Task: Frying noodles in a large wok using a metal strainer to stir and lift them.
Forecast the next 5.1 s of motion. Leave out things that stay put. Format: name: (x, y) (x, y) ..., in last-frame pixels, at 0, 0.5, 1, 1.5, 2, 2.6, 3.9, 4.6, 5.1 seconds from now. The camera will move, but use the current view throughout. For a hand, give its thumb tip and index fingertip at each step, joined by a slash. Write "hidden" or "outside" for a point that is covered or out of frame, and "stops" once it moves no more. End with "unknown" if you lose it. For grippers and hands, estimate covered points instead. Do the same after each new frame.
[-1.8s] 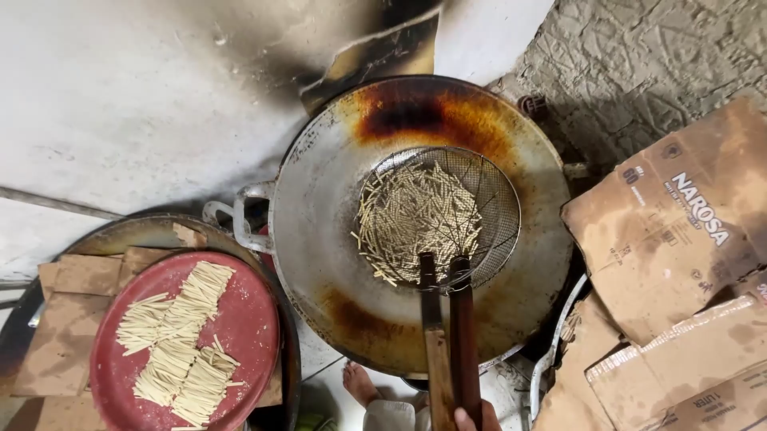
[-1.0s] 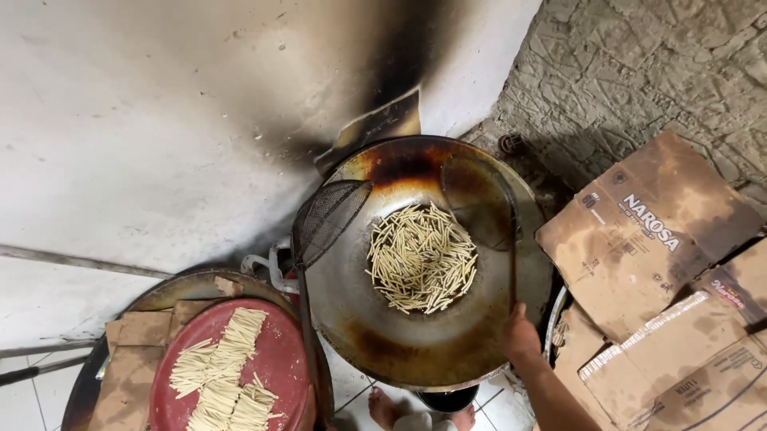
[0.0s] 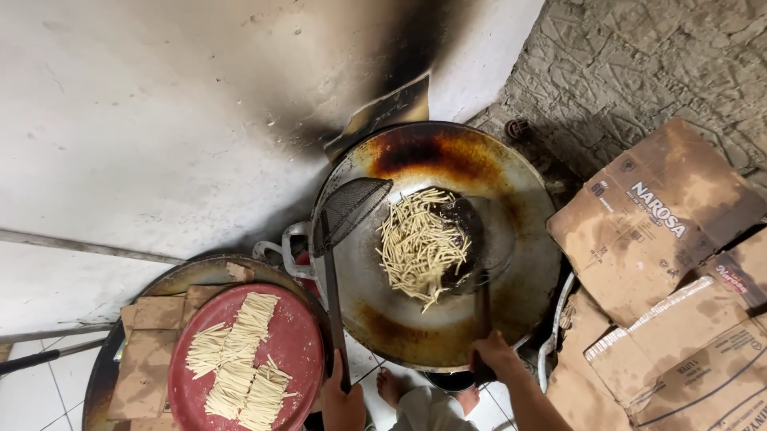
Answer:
wire mesh strainer with dark handle: (351, 212) (337, 193) (333, 203) (331, 205) (331, 219) (324, 220) (329, 205) (326, 206) (340, 203)
wire mesh strainer with reddish-brown handle: (473, 243) (405, 243) (395, 266) (401, 289) (417, 318) (432, 257) (450, 220) (455, 213) (460, 236)
batch of frying noodle sticks: (421, 245) (384, 242) (391, 276) (418, 262) (411, 262) (431, 257) (427, 264) (432, 266) (435, 270)
left hand: (353, 384)/(333, 350) (337, 374)/(317, 342) (325, 385)/(309, 352) (319, 396)/(301, 362) (317, 424)/(299, 380) outside/(296, 401) outside/(305, 398) outside/(309, 405) outside/(323, 397)
right hand: (480, 351)/(483, 345) (431, 375)/(433, 357) (470, 428)/(467, 392) outside outside/(499, 419) (485, 395)/(488, 353) (498, 343)/(501, 305) (524, 319)/(517, 285) (526, 341)/(524, 309)

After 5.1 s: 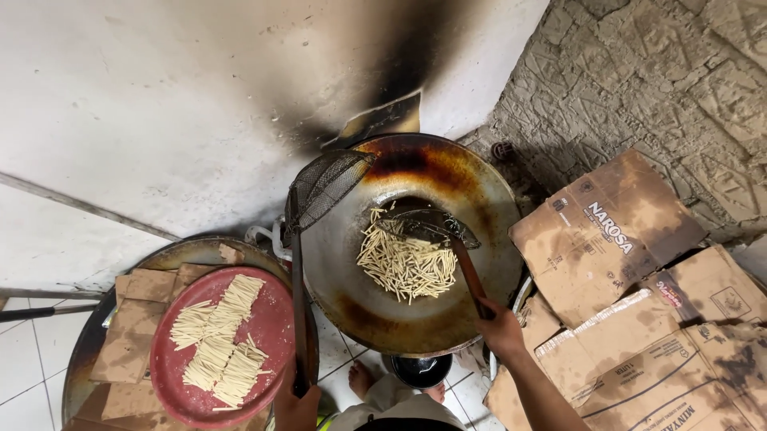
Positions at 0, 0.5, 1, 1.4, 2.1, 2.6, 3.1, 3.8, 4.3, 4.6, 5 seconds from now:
wire mesh strainer with dark handle: (327, 187) (327, 186) (319, 180) (319, 179) (308, 170) (314, 185) (305, 177) (307, 184) (333, 187) (339, 195) (328, 206)
wire mesh strainer with reddish-brown handle: (429, 227) (414, 189) (433, 193) (415, 218) (379, 257) (420, 214) (370, 222) (401, 241) (440, 235) (424, 223) (437, 226)
batch of frying noodle sticks: (406, 257) (403, 250) (404, 254) (397, 253) (384, 255) (389, 242) (373, 251) (395, 244) (405, 247) stops
left hand: (314, 390)/(294, 352) (311, 400)/(291, 361) (303, 385)/(284, 352) (302, 372)/(287, 341) (287, 366)/(277, 328) (284, 379)/(272, 344) (270, 377)/(264, 339) (275, 380)/(264, 348) (311, 391)/(297, 356) (329, 399)/(312, 367) (329, 415)/(305, 382)
right hand: (476, 321)/(479, 296) (451, 272)/(457, 253) (472, 282)/(479, 262) (456, 308)/(459, 292) (421, 368)/(431, 342) (427, 307)/(442, 294) (393, 338)/(401, 320) (425, 313)/(431, 309) (461, 317)/(468, 299) (460, 310)/(465, 288) (464, 308)/(470, 282)

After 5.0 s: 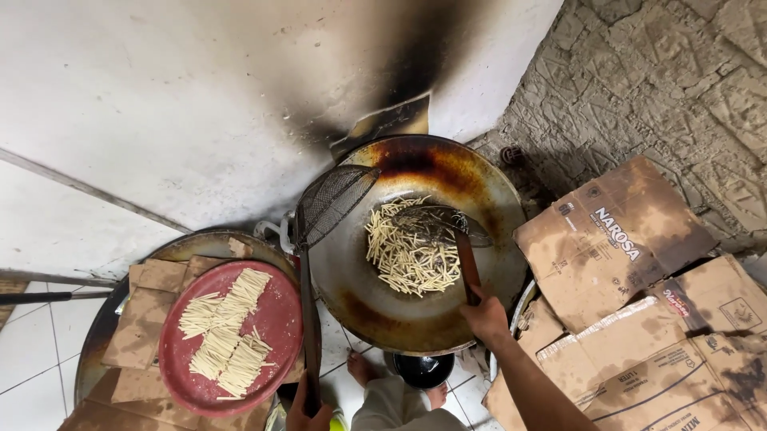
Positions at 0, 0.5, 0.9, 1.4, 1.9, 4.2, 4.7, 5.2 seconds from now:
wire mesh strainer with dark handle: (334, 201) (317, 193) (322, 173) (357, 197) (346, 201) hidden hidden (327, 187)
wire mesh strainer with reddish-brown handle: (441, 225) (417, 216) (434, 196) (434, 267) (407, 271) (426, 181) (423, 187) (446, 206)
left hand: (327, 405)/(305, 372) (297, 395)/(283, 356) (294, 392)/(278, 354) (302, 379)/(301, 369) (299, 392)/(297, 381) unknown
right hand: (465, 306)/(472, 282) (448, 306)/(452, 277) (470, 354)/(488, 315) (495, 401)/(500, 390) (452, 377)/(455, 373) (434, 266)/(455, 260) (435, 280)/(458, 276) (469, 342)/(485, 336)

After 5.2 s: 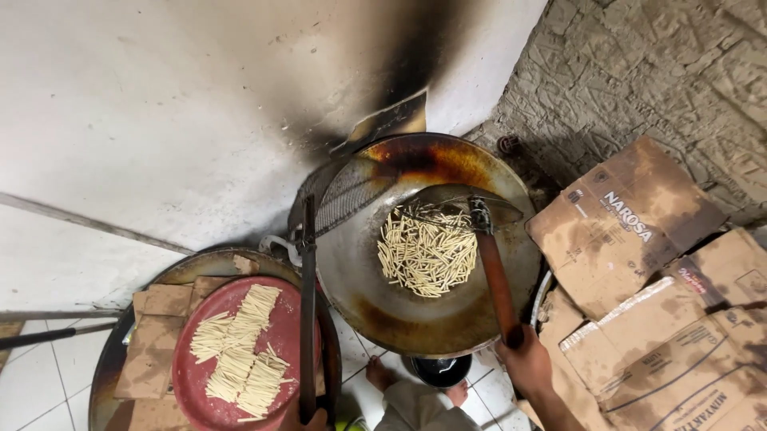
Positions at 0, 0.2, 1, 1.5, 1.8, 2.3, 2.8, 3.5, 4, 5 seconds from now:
wire mesh strainer with dark handle: (337, 199) (350, 166) (378, 233) (361, 217) (352, 195) (330, 49) (376, 224) (368, 264) stops
wire mesh strainer with reddish-brown handle: (460, 207) (476, 221) (442, 271) (446, 261) (455, 245) (517, 143) (455, 293) (460, 298) (465, 299) (471, 295)
batch of frying noodle sticks: (427, 249) (427, 249) (439, 248) (438, 246) (434, 267) (426, 256) stops
left hand: (320, 411)/(317, 395) (336, 400)/(321, 391) outside outside (346, 429)/(339, 422) (283, 394)/(274, 395) (318, 422)/(312, 410) outside outside outside
right hand: (498, 345)/(513, 336) (528, 391)/(547, 382) (492, 361)/(496, 343) (486, 352)/(490, 335) (526, 397)/(532, 364) outside/(631, 426) outside outside outside outside

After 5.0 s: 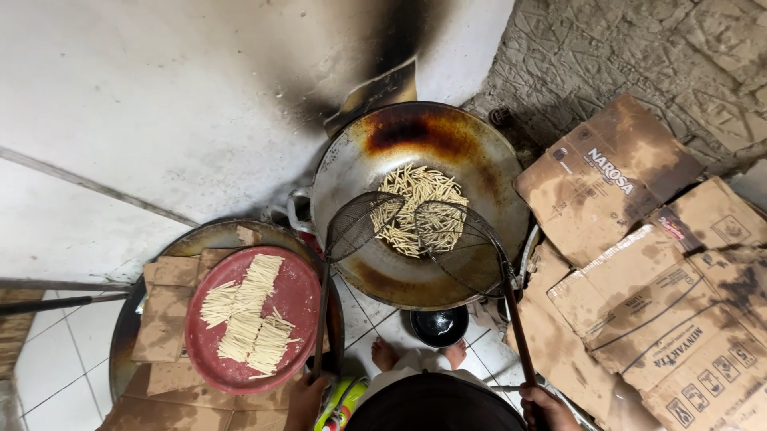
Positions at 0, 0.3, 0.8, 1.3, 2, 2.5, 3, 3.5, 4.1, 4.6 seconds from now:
right hand: (522, 391)/(522, 390) (521, 385)/(528, 391) (522, 383)/(526, 385) (524, 379)/(527, 382) (521, 377)/(528, 384) (522, 377)/(526, 383) (520, 374)/(526, 384) (522, 376)/(517, 372) stops

